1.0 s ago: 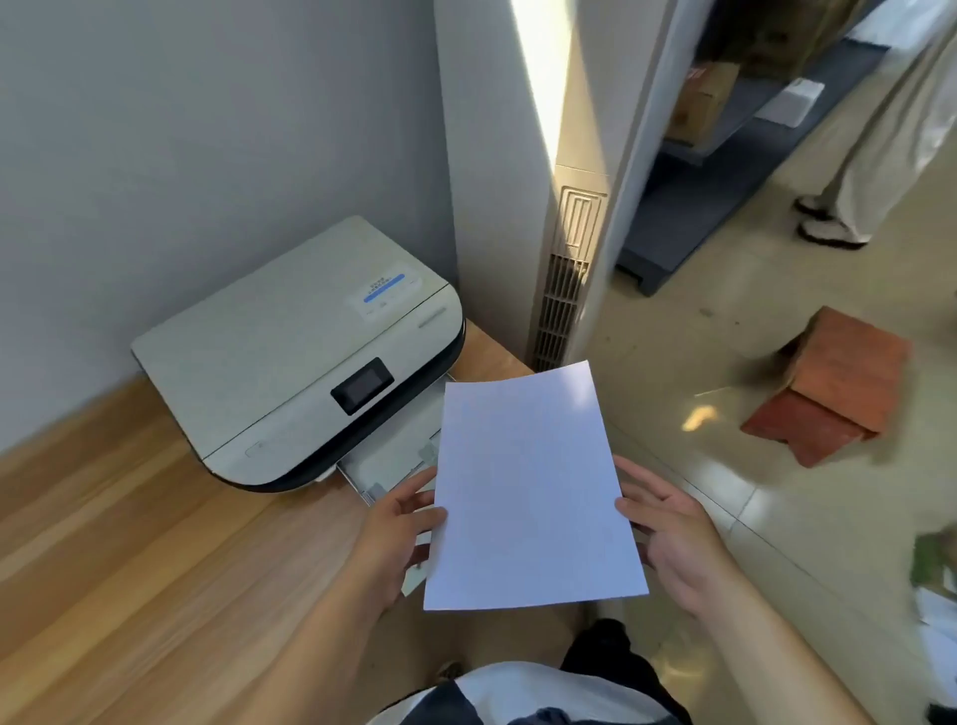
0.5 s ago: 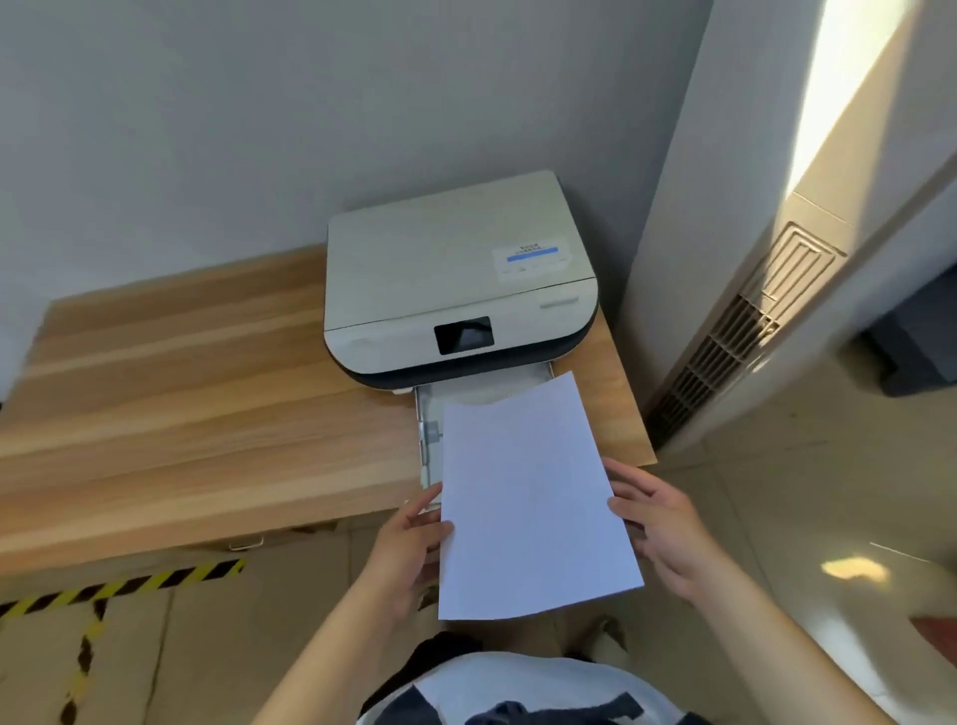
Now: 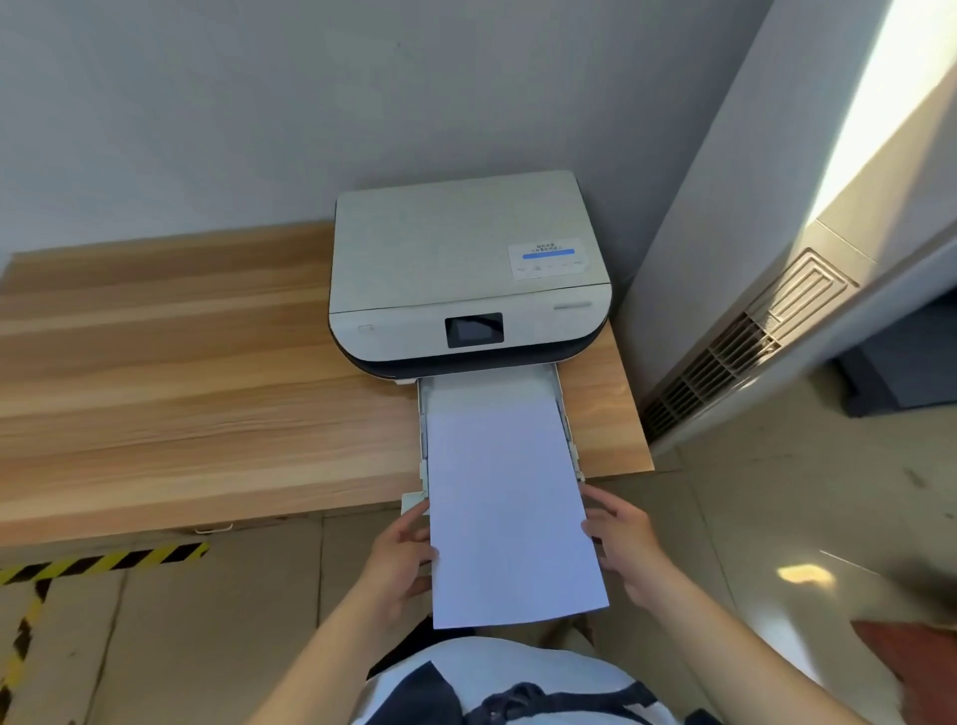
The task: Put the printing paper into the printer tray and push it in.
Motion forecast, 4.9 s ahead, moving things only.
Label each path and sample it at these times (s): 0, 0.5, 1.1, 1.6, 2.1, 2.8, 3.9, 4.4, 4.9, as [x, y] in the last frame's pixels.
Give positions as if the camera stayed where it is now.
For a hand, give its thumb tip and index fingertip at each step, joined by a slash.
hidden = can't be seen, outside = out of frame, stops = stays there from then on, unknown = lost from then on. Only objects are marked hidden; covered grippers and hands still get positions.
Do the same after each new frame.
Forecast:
white printing paper: [507, 511] [496, 486] [500, 470] [498, 460] [496, 449] [490, 420] stops
left hand: [434, 563]/[437, 504] [418, 541]/[420, 498] [437, 521]/[434, 507] [433, 535]/[433, 510] [428, 523]/[427, 502] [420, 522]/[424, 496] [437, 537]/[443, 486] [439, 540]/[444, 484] [432, 514]/[436, 479]
right hand: [590, 534]/[576, 493] [566, 536]/[572, 509] [583, 516]/[576, 491] [577, 509]/[572, 486] [577, 524]/[573, 490] [561, 475]/[558, 449] [556, 523]/[558, 475] [559, 531]/[561, 470] [564, 502]/[560, 471]

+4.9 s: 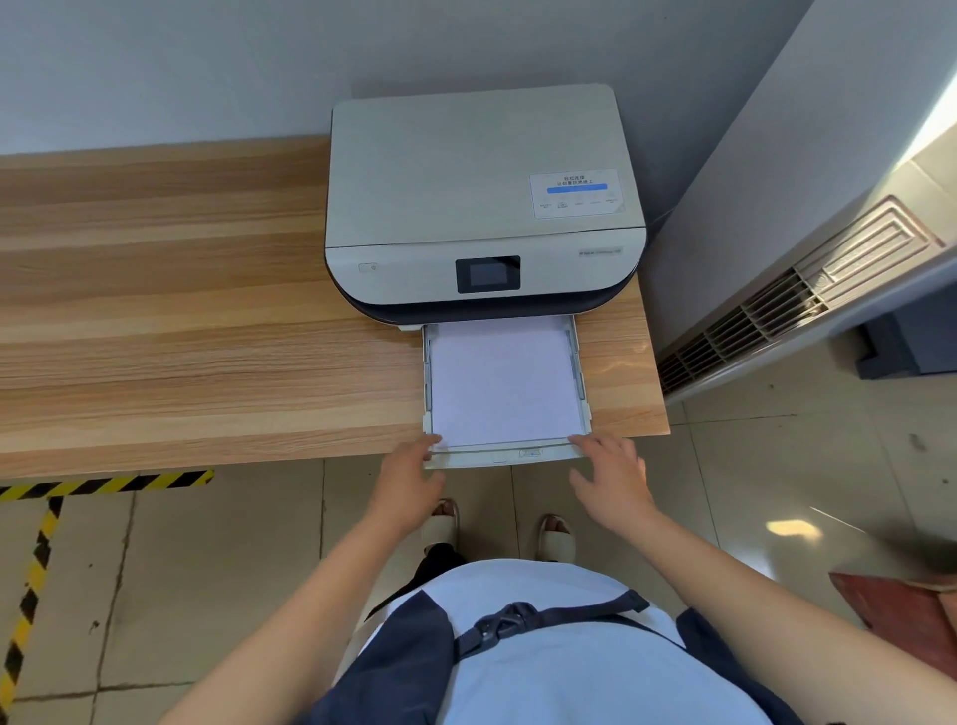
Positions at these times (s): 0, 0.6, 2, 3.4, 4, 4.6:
white printing paper: [504, 368] [504, 368] [504, 368] [504, 368] [504, 368] [499, 339]
light gray printer paper tray: [504, 386] [504, 386] [504, 386] [504, 386] [504, 386] [499, 349]
left hand: [435, 471]/[441, 434] [433, 390]/[417, 362] [440, 502]/[443, 452] [412, 473]/[395, 467] [406, 455]/[405, 459] [402, 367]/[411, 377]
right hand: [575, 466]/[572, 432] [577, 389]/[582, 353] [564, 488]/[562, 447] [618, 450]/[608, 445] [621, 423]/[602, 429] [592, 344]/[570, 364]

